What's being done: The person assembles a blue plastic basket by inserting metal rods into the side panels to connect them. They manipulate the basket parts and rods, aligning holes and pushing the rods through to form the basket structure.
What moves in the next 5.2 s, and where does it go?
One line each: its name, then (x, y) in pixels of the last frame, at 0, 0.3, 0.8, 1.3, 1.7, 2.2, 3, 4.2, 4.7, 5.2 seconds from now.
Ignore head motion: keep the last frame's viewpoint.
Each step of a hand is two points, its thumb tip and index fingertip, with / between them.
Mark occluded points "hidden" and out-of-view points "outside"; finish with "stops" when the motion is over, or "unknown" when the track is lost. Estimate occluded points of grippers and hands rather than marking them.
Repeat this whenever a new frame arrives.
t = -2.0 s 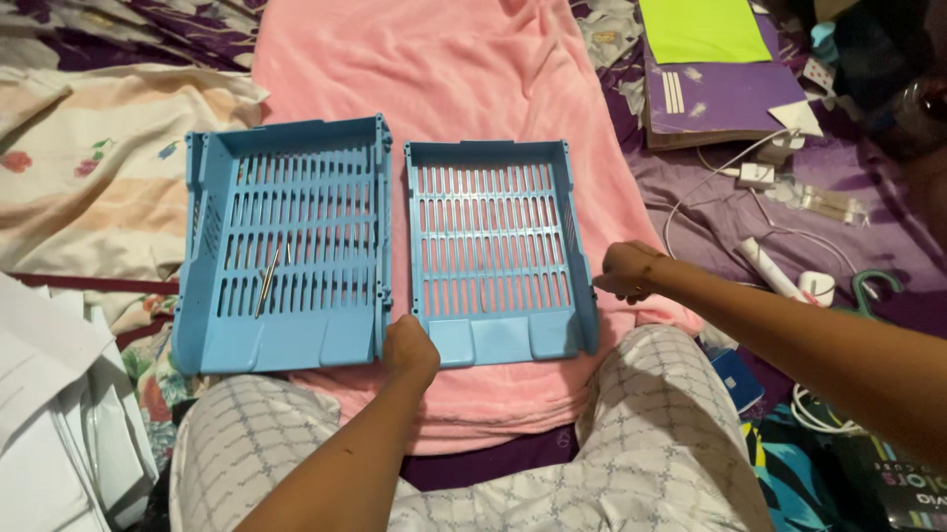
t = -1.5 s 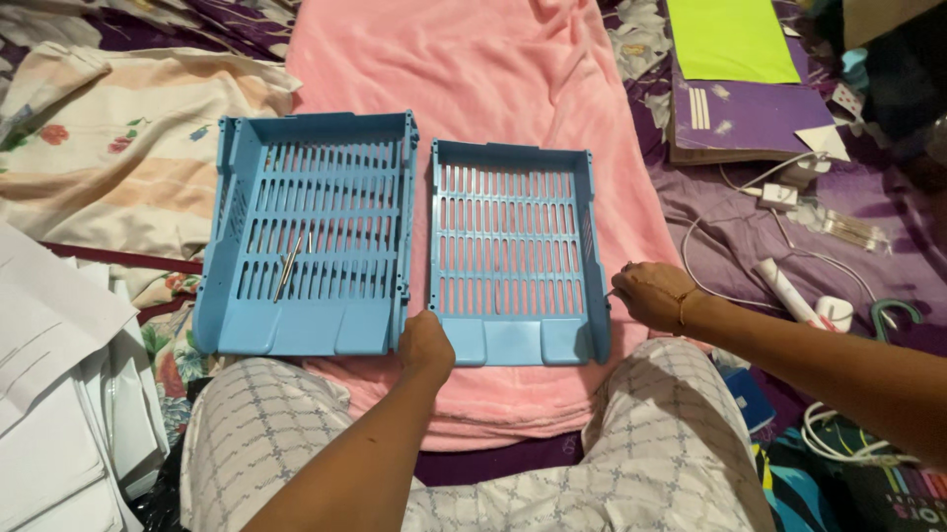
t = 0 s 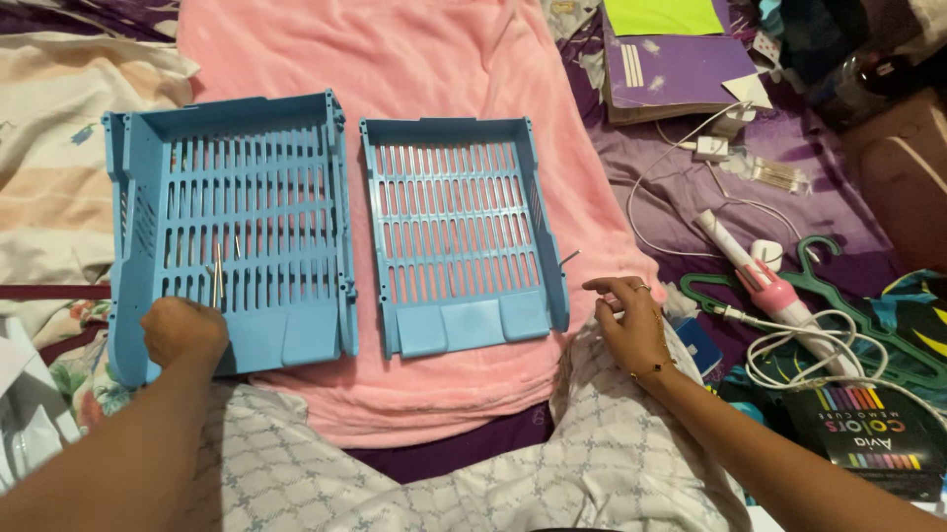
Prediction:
thin metal rod: (215, 288) (205, 327) (430, 291) (460, 293) (456, 296) (457, 303) (459, 298) (385, 291) hidden hidden
left hand: (206, 312)/(200, 316) (221, 313)/(218, 319) (409, 298)/(409, 297) (415, 402)/(367, 331) (404, 392)/(365, 322) (387, 386)/(362, 314) (383, 386)/(359, 307) (382, 396)/(358, 305) (389, 366)/(375, 340) (398, 355)/(377, 341)
right hand: (601, 304)/(588, 287) (581, 288)/(571, 268) (454, 268)/(442, 265) (473, 285)/(475, 291) (471, 286)/(473, 292) (469, 292)/(473, 300) (478, 293)/(472, 295) (394, 284)/(396, 289) (376, 312)/(374, 299) (354, 300)/(355, 289)

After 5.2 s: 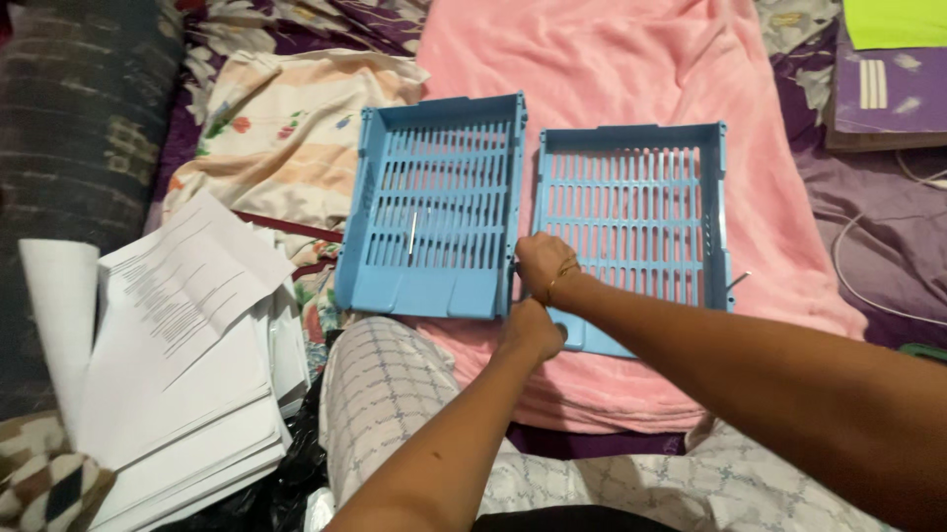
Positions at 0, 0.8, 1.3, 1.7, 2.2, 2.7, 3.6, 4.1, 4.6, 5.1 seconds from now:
thin metal rod: (738, 279) (738, 290) (726, 275) (721, 276) (739, 278) (736, 273) (731, 271) (734, 278) (721, 271) (739, 279)
thin metal rod: (413, 233) (413, 233) (413, 233) (413, 233) (413, 233) (413, 233) (413, 233) (414, 222) (515, 181) (643, 189)
left hand: (556, 329)/(538, 314) (541, 277)/(540, 272) (540, 274)/(548, 266) (534, 273)/(540, 265) (564, 245)/(553, 241) (402, 252)/(394, 248) (403, 251)/(388, 250) (407, 241)/(400, 241) (514, 189)/(515, 184) (621, 197)/(623, 193)
right hand: (525, 273)/(527, 264) (735, 292)/(736, 292) (732, 299)/(742, 290) (727, 287)/(737, 290) (728, 266)/(753, 281) (742, 264)/(757, 269) (739, 260)/(749, 280) (739, 267)/(754, 282) (726, 268)/(742, 279) (661, 172)/(658, 171)

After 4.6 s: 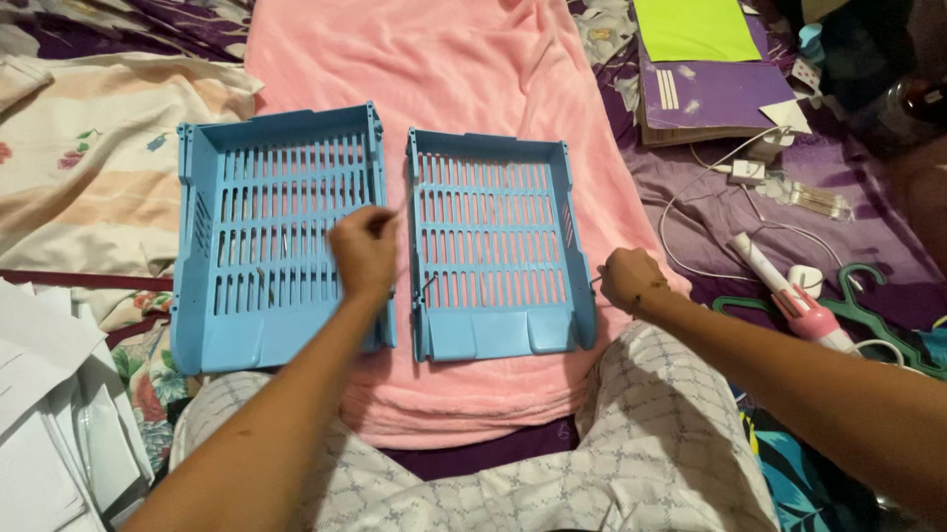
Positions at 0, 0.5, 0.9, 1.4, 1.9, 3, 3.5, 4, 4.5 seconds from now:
blue slotted plastic tray: (496, 245) (496, 245) (513, 254) (510, 261) (514, 267) stops
thin metal rod: (596, 278) (612, 292) stops
thin metal rod: (391, 216) (518, 215) (550, 188) (593, 155) (591, 162) (578, 166) (576, 175) (583, 163) (577, 170)
left hand: (392, 223)/(392, 217) (500, 224)/(502, 220) (463, 257)/(449, 224) (447, 296)/(410, 273) (444, 308)/(411, 277) (433, 313)/(409, 278) stops
right hand: (600, 274)/(614, 282) (533, 197)/(530, 195) (553, 191)/(555, 192) (603, 152)/(609, 151) (598, 157)/(601, 158) (580, 165)/(592, 170) (580, 168)/(581, 170) (571, 153)/(597, 167) (596, 166)/(594, 167)

